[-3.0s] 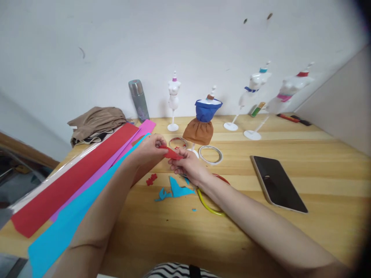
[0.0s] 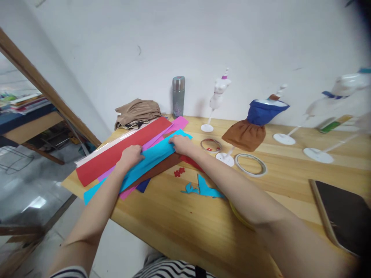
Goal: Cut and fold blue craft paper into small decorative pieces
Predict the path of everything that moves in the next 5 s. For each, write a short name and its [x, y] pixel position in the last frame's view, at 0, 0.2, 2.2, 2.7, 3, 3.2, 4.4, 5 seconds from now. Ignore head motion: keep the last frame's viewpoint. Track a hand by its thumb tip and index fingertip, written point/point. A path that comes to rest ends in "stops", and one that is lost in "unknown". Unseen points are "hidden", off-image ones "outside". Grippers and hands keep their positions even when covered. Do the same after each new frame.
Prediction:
long light-blue paper sheet: [144, 163] [145, 162] [208, 172] [208, 169] [214, 170] [210, 169] stops
scissors with red and yellow handles: [237, 210] [237, 210] [248, 204] [266, 212] [313, 226] [343, 234] [271, 215] [273, 213]
left hand: [143, 157]/[142, 155] [146, 159]/[144, 155] [192, 160]/[188, 156] [189, 159]/[188, 153] [192, 162]/[188, 153] [192, 163]/[188, 154] [193, 164]/[191, 154] unknown

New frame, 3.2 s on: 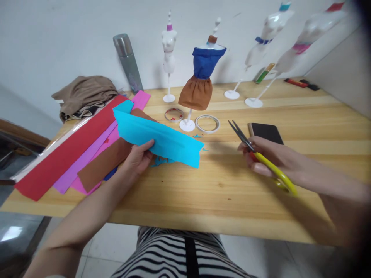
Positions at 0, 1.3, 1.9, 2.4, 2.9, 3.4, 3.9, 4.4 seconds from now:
scissors with red and yellow handles: [260, 157] [213, 161] [215, 159] [209, 159] [208, 161] [215, 166] [215, 171] [220, 171]
right hand: [241, 164]/[236, 157] [211, 150]/[196, 180] [210, 148]/[198, 173] [206, 146]/[197, 170] [209, 151]/[198, 171] [213, 154]/[201, 175] [214, 154]/[201, 175] [217, 152]/[198, 171]

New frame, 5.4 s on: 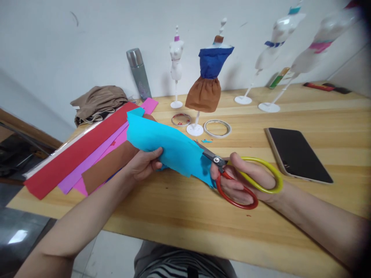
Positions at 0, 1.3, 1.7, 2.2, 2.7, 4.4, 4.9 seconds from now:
long light-blue paper sheet: [168, 147] [173, 152] stops
scissors with red and yellow handles: [232, 171] [232, 175] [230, 176] [231, 176] [230, 175] hidden [244, 159]
left hand: [166, 148]/[167, 140] [171, 154]/[171, 141] [171, 154]/[174, 143] [173, 156]/[174, 143] [173, 156]/[173, 142] [164, 148]/[169, 142] [164, 147]/[165, 141]
right hand: [228, 154]/[215, 179] [222, 159]/[217, 187] [223, 158]/[213, 189] [218, 157]/[215, 187] [224, 157]/[215, 189] unknown

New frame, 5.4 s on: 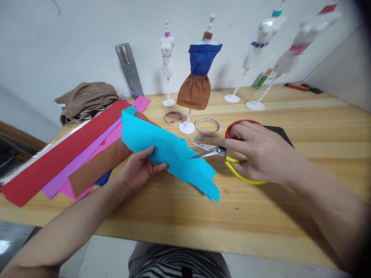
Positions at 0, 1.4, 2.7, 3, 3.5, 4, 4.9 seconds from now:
long light-blue paper sheet: [168, 152] [172, 155] [170, 152] [171, 153] [170, 153] [174, 156] [176, 159]
scissors with red and yellow handles: [228, 153] [218, 152] [206, 155] [206, 155] [205, 156] [205, 155] hidden
left hand: [157, 146]/[160, 140] [162, 147]/[163, 139] [165, 149]/[165, 140] [164, 150]/[165, 140] [165, 149]/[168, 141] [170, 152]/[172, 143] [173, 154]/[176, 144]
right hand: [228, 152]/[208, 145] [217, 151]/[205, 140] [208, 155]/[195, 146] [209, 156]/[194, 146] [208, 155]/[196, 149] [209, 157]/[193, 147] unknown

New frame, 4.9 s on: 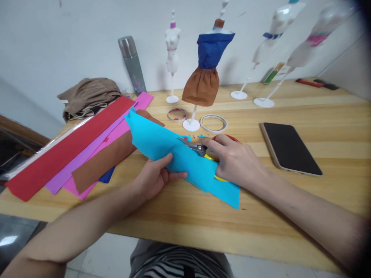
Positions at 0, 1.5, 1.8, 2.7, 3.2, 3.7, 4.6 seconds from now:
long light-blue paper sheet: [181, 157] [182, 159] [182, 160] [180, 163] [184, 164] [185, 162] [188, 164]
left hand: [178, 151]/[180, 142] [181, 153]/[182, 145] [181, 153]/[182, 147] [165, 141]/[167, 144] [167, 146]/[171, 145] [167, 147]/[171, 144] [173, 148]/[173, 142]

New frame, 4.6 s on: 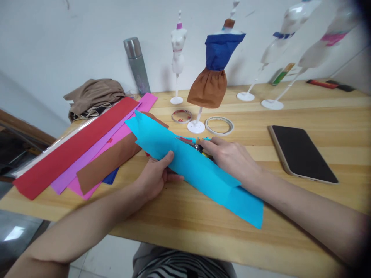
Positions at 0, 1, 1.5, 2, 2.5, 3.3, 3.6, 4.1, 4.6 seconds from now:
long light-blue paper sheet: [192, 167] [197, 172] [196, 172] [198, 174] [198, 174] [199, 177] stops
scissors with red and yellow handles: [204, 151] [202, 148] [199, 147] [198, 146] [197, 145] [194, 142] stops
left hand: [177, 150]/[177, 145] [179, 153]/[183, 150] [179, 153]/[182, 150] [183, 154]/[182, 151] stops
right hand: [206, 152]/[199, 150] [204, 148]/[197, 146] [201, 147]/[196, 147] [196, 146]/[194, 142] [198, 143]/[194, 142] [195, 140]/[192, 137] [197, 140]/[193, 138] [194, 137]/[191, 135] [194, 139]/[190, 136]

